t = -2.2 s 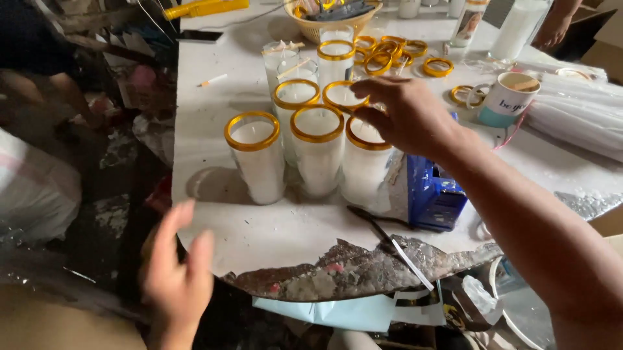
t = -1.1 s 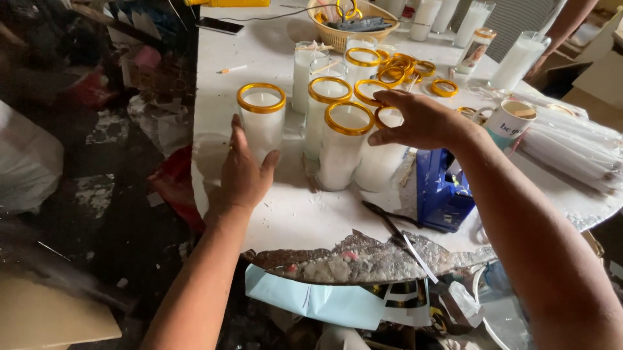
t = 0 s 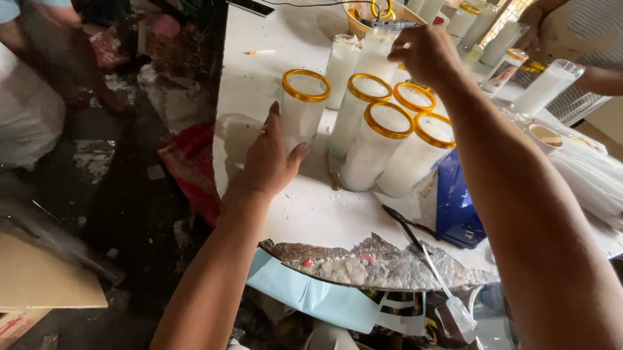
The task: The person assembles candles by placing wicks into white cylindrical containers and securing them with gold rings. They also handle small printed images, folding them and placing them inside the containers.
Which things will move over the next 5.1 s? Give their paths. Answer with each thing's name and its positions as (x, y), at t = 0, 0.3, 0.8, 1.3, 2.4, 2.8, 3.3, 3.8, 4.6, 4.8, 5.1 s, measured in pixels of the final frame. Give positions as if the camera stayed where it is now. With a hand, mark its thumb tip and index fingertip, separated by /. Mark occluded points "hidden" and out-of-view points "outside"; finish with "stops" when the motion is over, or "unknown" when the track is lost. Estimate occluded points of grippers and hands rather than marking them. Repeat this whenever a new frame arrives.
white glass candle: (378, 53) (383, 95) (400, 212) (366, 196) (378, 193) (382, 194) (387, 199) (386, 197) (365, 194) (355, 199) (303, 238)
wooden wick-holder stick: (387, 27) (390, 68) (398, 174) (365, 169) (382, 166) (384, 165) (392, 162) (390, 113) stops
scissors with pale handles: (520, 252) (520, 252) (520, 252) (520, 252) (493, 226) (464, 203) (456, 200) (506, 176) (505, 228) stops
left hand: (305, 145)/(273, 104) (305, 147)/(273, 108) (356, 215)/(332, 161) (373, 236)/(339, 169) (388, 234)/(353, 170) (393, 237)/(358, 173) (399, 241)/(365, 179) (396, 241)/(366, 181) (389, 234)/(360, 191) (382, 239)/(348, 198) (298, 254)/(321, 241)

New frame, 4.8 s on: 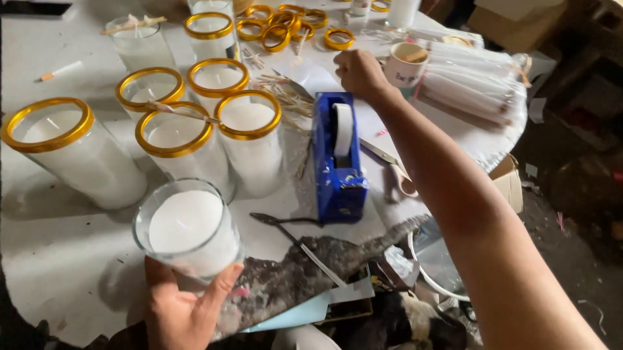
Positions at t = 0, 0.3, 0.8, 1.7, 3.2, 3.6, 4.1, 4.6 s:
white glass candle: (192, 231) (207, 269) (211, 245) (204, 225) (209, 251) (211, 257) (211, 255) (208, 252)
gold ring lid: (339, 37) (331, 36) (322, 57) (394, 80) (180, 247) (187, 248) (192, 236) (191, 229)
left hand: (236, 267)/(180, 236) (207, 284)/(223, 262) (241, 273)/(196, 245) (226, 289)/(148, 233) (223, 267)/(148, 209) (219, 283)/(150, 216) (212, 273)/(157, 207) (210, 270)/(150, 196)
right hand: (338, 70)/(334, 61) (334, 48)/(327, 33) (335, 67)/(333, 68) (388, 101)/(394, 118) (206, 273)/(186, 274) (224, 260)/(196, 234) (227, 245)/(215, 216) (225, 245)/(214, 212)

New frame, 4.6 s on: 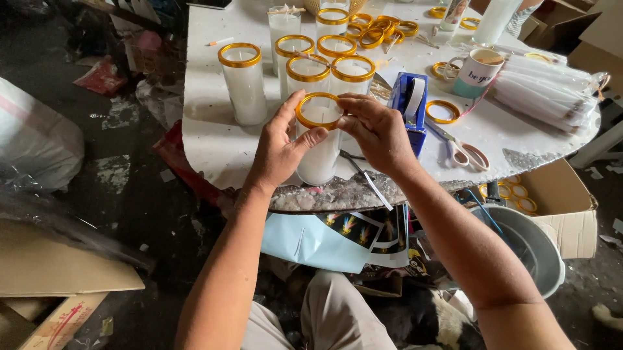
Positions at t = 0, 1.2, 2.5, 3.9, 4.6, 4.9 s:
left hand: (329, 130)/(304, 88) (402, 130)/(420, 151) (272, 130)/(282, 126) (337, 156)/(314, 93) (335, 136)/(291, 89) (338, 149)/(305, 90)
right hand: (340, 119)/(338, 101) (415, 284)/(447, 290) (417, 167)/(423, 161) (348, 112)/(337, 96) (348, 158)/(346, 158) (341, 119)/(336, 108)

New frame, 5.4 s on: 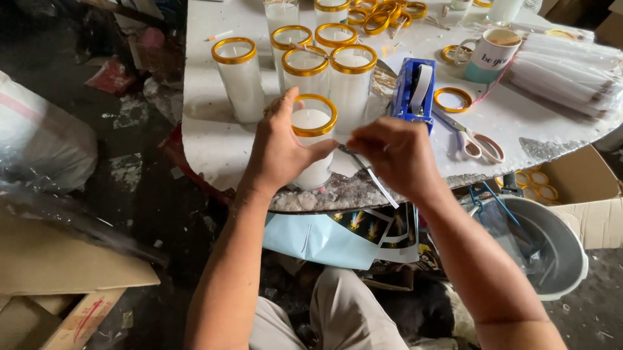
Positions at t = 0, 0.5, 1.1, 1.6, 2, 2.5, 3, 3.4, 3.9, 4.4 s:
left hand: (335, 147)/(296, 94) (331, 153)/(301, 93) (334, 156)/(293, 95) (336, 151)/(297, 95) (338, 147)/(289, 87) (428, 164)/(431, 157) (416, 133)/(423, 143) (419, 138)/(425, 146) (283, 142)/(286, 145) (291, 105)/(292, 105)
right hand: (352, 143)/(349, 139) (341, 119)/(350, 107) (334, 135)/(335, 99) (334, 127)/(331, 94) (350, 128)/(354, 89) (425, 105)/(442, 88) (398, 273)/(415, 275) (419, 279)/(436, 283) (422, 204)/(430, 199) (404, 173)/(409, 167)

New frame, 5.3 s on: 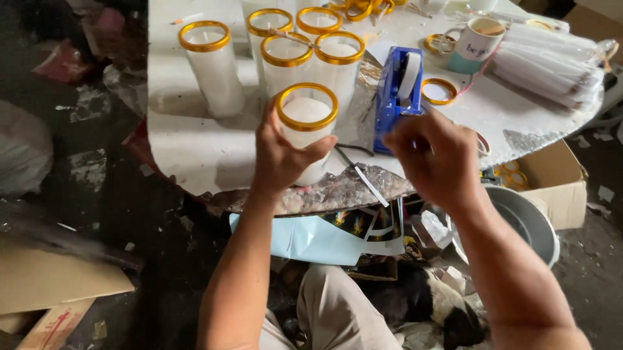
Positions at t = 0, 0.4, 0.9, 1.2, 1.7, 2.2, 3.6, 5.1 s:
white glass candle: (307, 132) (300, 141) (298, 135) (299, 135) (299, 148) (297, 139) (266, 188) (273, 161)
gold ring lid: (308, 106) (299, 114) (296, 109) (297, 110) (299, 118) (298, 114) (236, 223) (250, 193)
gold ring lid: (438, 91) (438, 91) (438, 91) (438, 91) (438, 91) (438, 91) (368, 129) (495, 140)
strip of dark printed stickers: hidden hidden hidden hidden hidden hidden (346, 120) (421, 133)
left hand: (334, 142)/(293, 94) (307, 163)/(285, 103) (329, 141)/(280, 99) (327, 149)/(283, 101) (317, 169)/(298, 98) (321, 145)/(271, 92) (272, 226)/(214, 192) (400, 133)/(399, 127)
right hand: (386, 136)/(389, 142) (329, 118)/(315, 108) (328, 178)/(324, 174) (355, 140)/(368, 153) (328, 117)/(322, 84) (321, 115)/(317, 92) (366, 144)/(375, 104) (480, 152)/(498, 120)

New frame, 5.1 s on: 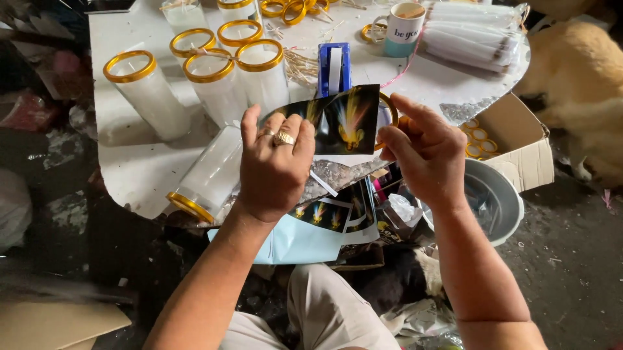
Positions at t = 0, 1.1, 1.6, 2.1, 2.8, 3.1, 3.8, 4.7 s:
gold ring lid: (386, 121) (374, 171) (376, 173) (336, 179) (296, 221) (329, 217) (319, 219) (316, 232)
strip of dark printed stickers: (329, 124) (333, 203) (332, 222) (353, 221) (347, 225) (355, 222) (322, 228) (336, 208)
left hand: (309, 128)/(307, 123) (333, 192)/(330, 195) (336, 198)/(331, 206) unknown
right hand: (387, 132)/(394, 100) (380, 166)/(374, 161) (376, 169)/(376, 163) (372, 209)/(363, 188) (356, 223)/(351, 214) (349, 217)/(347, 209) (334, 214)/(329, 212) (343, 216)/(334, 212)

